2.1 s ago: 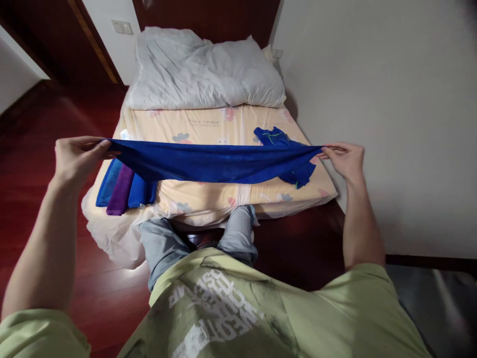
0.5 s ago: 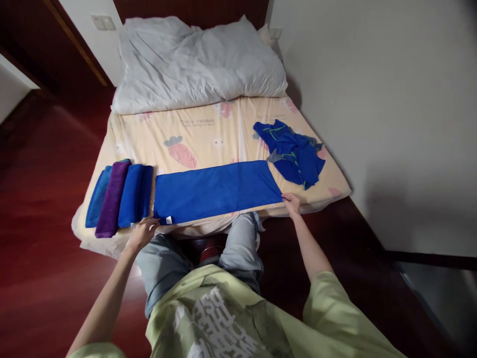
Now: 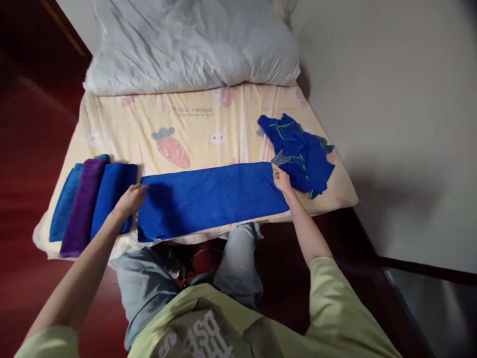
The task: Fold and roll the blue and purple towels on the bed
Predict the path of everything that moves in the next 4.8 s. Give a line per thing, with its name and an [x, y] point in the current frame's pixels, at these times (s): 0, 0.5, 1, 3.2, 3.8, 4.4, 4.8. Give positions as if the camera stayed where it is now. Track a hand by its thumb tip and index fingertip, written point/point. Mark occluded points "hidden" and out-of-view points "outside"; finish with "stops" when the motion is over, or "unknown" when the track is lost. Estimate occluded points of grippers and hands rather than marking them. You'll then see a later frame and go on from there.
long blue towel: [212, 199] [215, 201] [208, 192] [208, 192] [209, 190] [210, 191] [210, 187]
right hand: [274, 174]/[272, 168] [270, 163]/[267, 162] [255, 166]/[257, 158] unknown

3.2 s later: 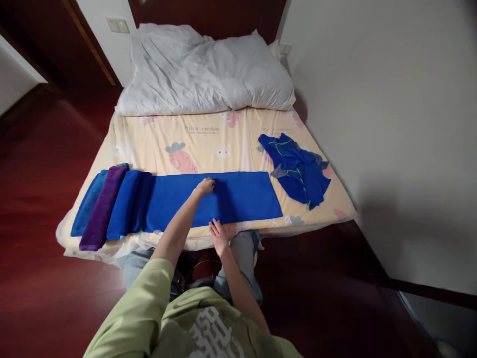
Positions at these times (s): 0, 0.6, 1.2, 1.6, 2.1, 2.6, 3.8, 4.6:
long blue towel: [212, 199] [213, 197] [215, 198] [214, 192] [213, 166] [201, 170] [199, 143] [206, 202]
left hand: [212, 187]/[216, 185] [215, 172]/[214, 172] [213, 169]/[214, 169] [209, 152]/[207, 152] [152, 121]/[150, 119] [131, 124]/[127, 117] [125, 99]/[127, 101] [174, 228]/[173, 228]

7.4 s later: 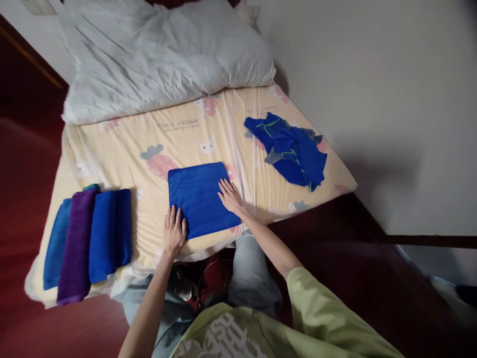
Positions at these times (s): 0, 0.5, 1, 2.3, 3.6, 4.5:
long blue towel: [202, 199] [202, 199] [200, 200] [204, 209] [203, 207] [205, 211]
left hand: [186, 219]/[182, 207] [176, 245]/[184, 231] [173, 249]/[183, 232] [175, 238]/[175, 237] [186, 247]/[187, 231] [173, 241]/[174, 237]
right hand: [218, 193]/[216, 183] [238, 229]/[229, 223] [237, 227]/[227, 221] [237, 214]/[235, 215] [239, 228]/[228, 219] [239, 219]/[239, 221]

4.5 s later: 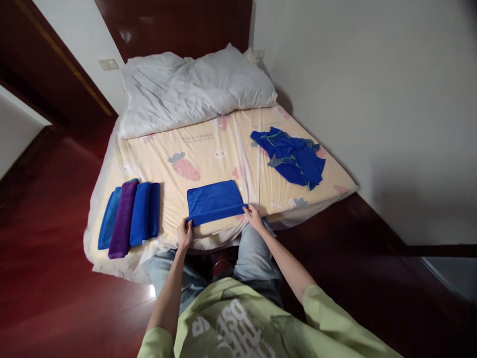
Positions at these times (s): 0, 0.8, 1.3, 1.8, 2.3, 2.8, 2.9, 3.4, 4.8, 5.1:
long blue towel: [216, 202] [215, 204] [215, 204] [215, 204] [214, 205] [217, 213] [216, 213] [217, 212] stops
left hand: [191, 220]/[191, 219] [191, 218]/[191, 219] [192, 219]/[190, 220] [195, 225]/[199, 220] [193, 230]/[199, 218] [191, 221]/[190, 220] [191, 221]/[190, 221] [192, 223]/[190, 219] [188, 215]/[187, 213] [197, 220]/[197, 213]
right hand: [244, 208]/[244, 211] [242, 206]/[243, 209] [242, 207]/[245, 208] [244, 214]/[237, 210] [247, 215]/[237, 209] [245, 209]/[247, 215] [244, 209]/[246, 214] [243, 210]/[243, 207] [240, 206]/[241, 202] [238, 213]/[234, 207]

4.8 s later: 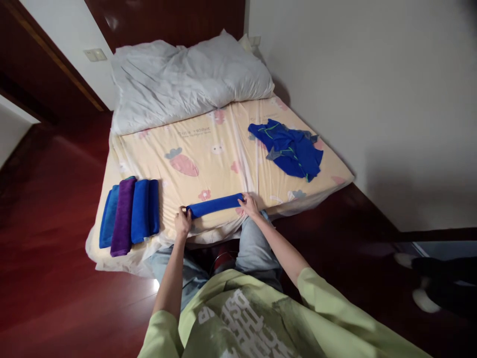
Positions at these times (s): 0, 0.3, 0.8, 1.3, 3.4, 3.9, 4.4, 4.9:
long blue towel: [216, 205] [218, 203] [217, 212] [181, 212] [160, 217] stops
long blue towel: [297, 153] [297, 153] [297, 153] [297, 153] [330, 123] [312, 160] [279, 164] [244, 166]
left hand: [189, 210]/[187, 208] [198, 215]/[198, 208] [193, 229]/[199, 223] [181, 244]/[188, 233] unknown
right hand: [240, 200]/[241, 195] [239, 206]/[234, 200] [241, 204]/[234, 203] [192, 188]/[187, 192] [385, 55]/[366, 69] [387, 23]/[368, 70] outside/[457, 77] [428, 104]/[403, 117]

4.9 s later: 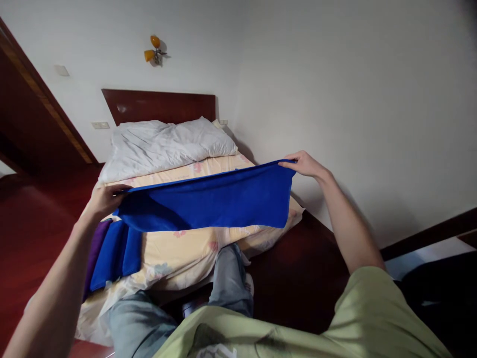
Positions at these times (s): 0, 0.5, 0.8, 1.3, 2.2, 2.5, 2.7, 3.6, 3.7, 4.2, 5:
long blue towel: [209, 200] [204, 200] [204, 199] [200, 207] [199, 201] [201, 204] [201, 211] [204, 199] [204, 193] [207, 190] [203, 223]
left hand: [128, 194]/[130, 190] [117, 184]/[117, 184] [117, 178]/[118, 177] [121, 188]/[115, 190] unknown
right hand: [277, 164]/[279, 169] [279, 171]/[280, 172] [279, 171]/[282, 171] [278, 184]/[286, 182] [277, 181]/[281, 181] [279, 181]/[281, 181] [277, 183]/[278, 182] [265, 177]/[266, 176] [260, 172]/[261, 171] [260, 199]/[258, 197] [260, 224]/[257, 225]

